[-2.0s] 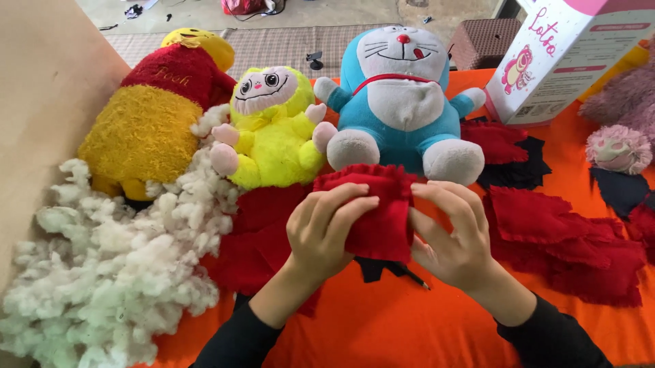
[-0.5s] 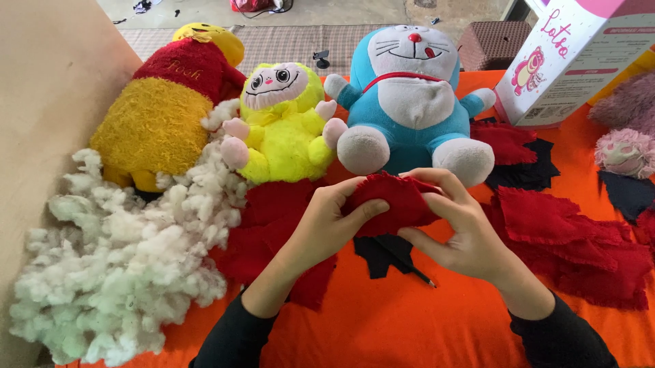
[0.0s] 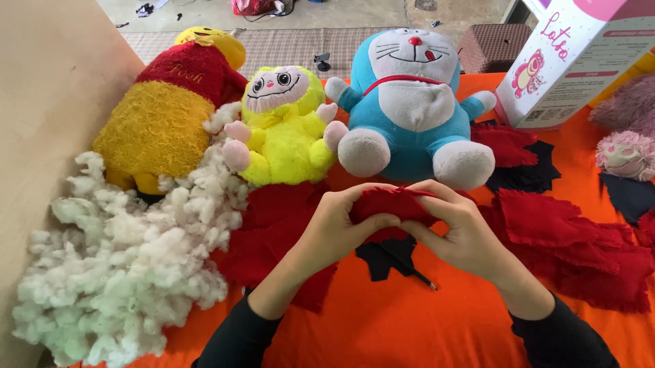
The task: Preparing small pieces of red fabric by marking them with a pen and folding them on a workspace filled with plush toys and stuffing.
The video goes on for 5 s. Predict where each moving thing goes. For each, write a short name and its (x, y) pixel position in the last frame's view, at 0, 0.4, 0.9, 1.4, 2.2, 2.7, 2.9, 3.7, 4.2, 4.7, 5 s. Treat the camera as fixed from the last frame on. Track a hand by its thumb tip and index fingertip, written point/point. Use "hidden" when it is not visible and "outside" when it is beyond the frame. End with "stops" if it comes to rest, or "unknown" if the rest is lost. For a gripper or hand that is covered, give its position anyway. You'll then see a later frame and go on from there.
stitched red fabric pouch: (392, 209) (388, 213) (390, 221) (388, 203) (394, 214) (395, 226) (400, 219) (411, 224) (414, 236) (408, 231) (416, 236)
left hand: (397, 219)/(398, 192) (394, 222)/(397, 207) (392, 214)/(389, 220) (379, 197)/(382, 187) (388, 228)/(390, 209) (391, 245)/(390, 227) (381, 229)/(392, 211) (382, 233)/(405, 203) (406, 227)/(404, 219) (396, 223)/(398, 219) (399, 243)/(396, 228)
right hand: (398, 226)/(394, 205) (392, 236)/(386, 218) (390, 244)/(384, 223) (397, 225)/(403, 204) (417, 235)/(418, 217) (420, 239)/(422, 227) (416, 238)/(426, 215) (413, 239)/(424, 207) (411, 232)/(414, 213) (411, 224)/(410, 211) (431, 246)/(421, 226)

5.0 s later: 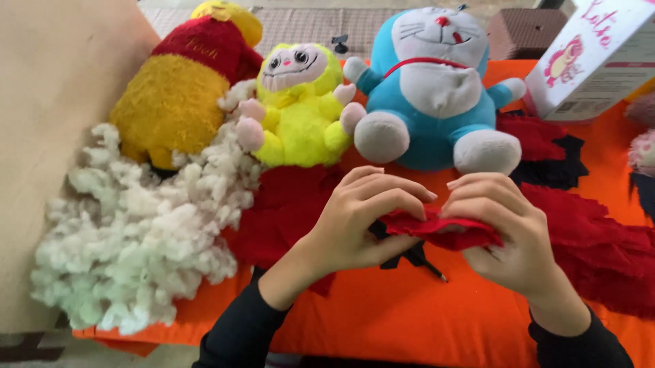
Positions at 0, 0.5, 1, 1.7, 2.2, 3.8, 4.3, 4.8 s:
stitched red fabric pouch: (440, 227) (424, 219) (426, 211) (425, 179) (427, 180) (438, 175) (441, 172) (438, 177)
left hand: (423, 233)/(421, 218) (417, 234)/(417, 209) (408, 214)/(419, 200) (410, 194)/(407, 167) (399, 185)/(398, 165) (399, 220)/(394, 170) unknown
right hand: (454, 238)/(445, 218) (437, 228)/(426, 210) (443, 207)/(430, 199) (447, 203)/(449, 175) (445, 202)/(456, 165) (466, 188)/(488, 164) (467, 187)/(489, 163) (464, 190)/(484, 165)

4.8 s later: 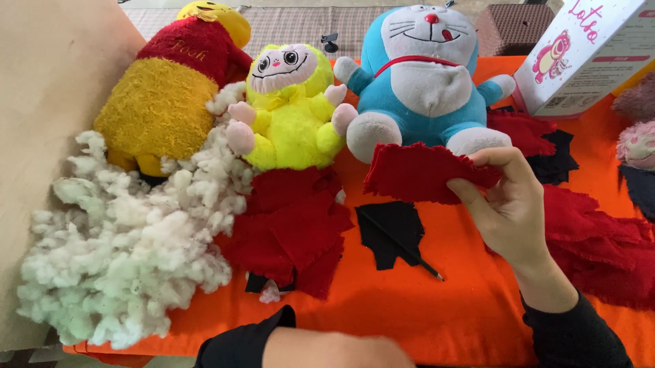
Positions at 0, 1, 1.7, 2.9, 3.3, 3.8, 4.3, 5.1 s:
stitched red fabric pouch: (428, 174) (401, 166) (410, 184) (346, 168) (383, 190) (353, 188) (325, 186) (362, 200)
left hand: outside/(408, 367) (398, 184)/(395, 170) (400, 196)/(398, 175) (366, 180)/(357, 162) (349, 195)/(347, 184) (334, 215)/(342, 203) (340, 194)/(326, 188) (373, 220)/(365, 192)
right hand: (454, 187)/(472, 160) (423, 193)/(416, 175) (420, 194)/(416, 178) (385, 152)/(384, 154) (385, 191)/(379, 191) (354, 222)/(356, 227) (364, 192)/(357, 177) (382, 198)/(389, 195)

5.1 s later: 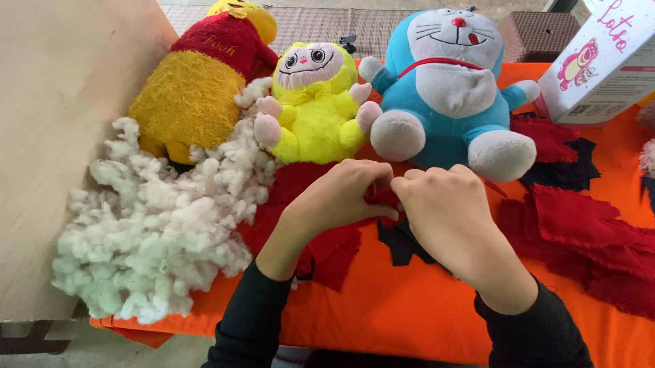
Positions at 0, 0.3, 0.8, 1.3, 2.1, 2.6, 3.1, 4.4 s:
stitched red fabric pouch: (385, 198) (379, 194) (391, 197) (397, 198) (359, 184) (377, 191) (386, 179) (379, 196)
left hand: (396, 218)/(389, 191) (392, 211)/(387, 187) (387, 213)/(390, 195) (394, 205)/(388, 188) (370, 193)/(370, 182) (371, 210)/(362, 194) (395, 203)/(380, 173) (383, 202)/(376, 195)
right hand: (405, 198)/(411, 195) (399, 192)/(406, 190) (407, 206)/(409, 193) (416, 195)/(411, 190) (385, 187)/(382, 178) (385, 172)/(382, 170) (398, 179)/(393, 169) (383, 167)/(391, 171)

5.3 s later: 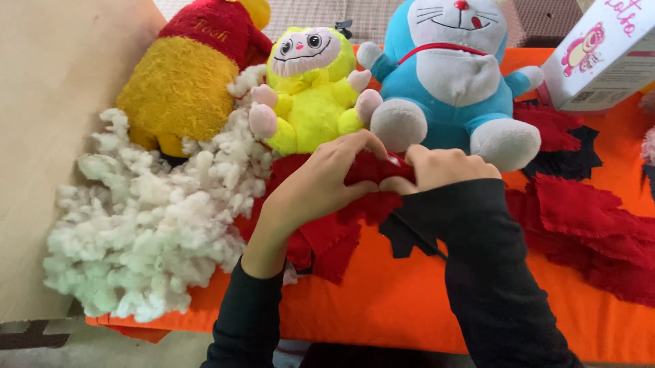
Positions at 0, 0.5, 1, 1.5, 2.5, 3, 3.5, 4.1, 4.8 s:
stitched red fabric pouch: (372, 184) (363, 227) (366, 175) (366, 168) (368, 178) (363, 189) (361, 232) (357, 186) (365, 178)
left hand: (378, 190)/(384, 157) (373, 248)/(378, 214) (381, 189)/(387, 159) (381, 181)/(389, 153) (372, 197)/(372, 182) (373, 211)/(372, 193) (345, 252)/(370, 230) (361, 203)/(368, 184) (367, 191)/(375, 175)
right hand: (393, 180)/(419, 175) (417, 214)/(414, 233) (406, 161)/(411, 172) (402, 159)/(410, 163) (411, 164)/(410, 160) (408, 175)/(410, 179) (409, 214)/(402, 242) (401, 178)/(402, 179) (389, 175)/(402, 166)

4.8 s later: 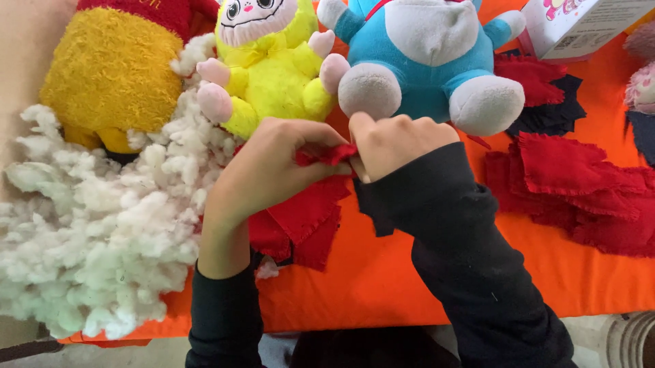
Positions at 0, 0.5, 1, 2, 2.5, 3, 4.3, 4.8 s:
stitched red fabric pouch: (333, 155) (345, 157) (337, 132) (348, 122) (352, 129) (355, 125) (381, 130) (376, 132)
left hand: (335, 173)/(343, 152) (316, 159)/(331, 146) (316, 144)/(317, 131) (333, 137)/(332, 117) (348, 145)/(347, 122) (342, 148)/(345, 125) (365, 159)/(323, 145) (357, 141)/(356, 120)
right hand: (361, 149)/(376, 138) (373, 144)/(382, 140) (366, 149)/(376, 122) (370, 137)/(376, 118) (378, 129)/(385, 129) (378, 143)/(377, 123) (377, 146)/(407, 132) (388, 152)/(410, 135)

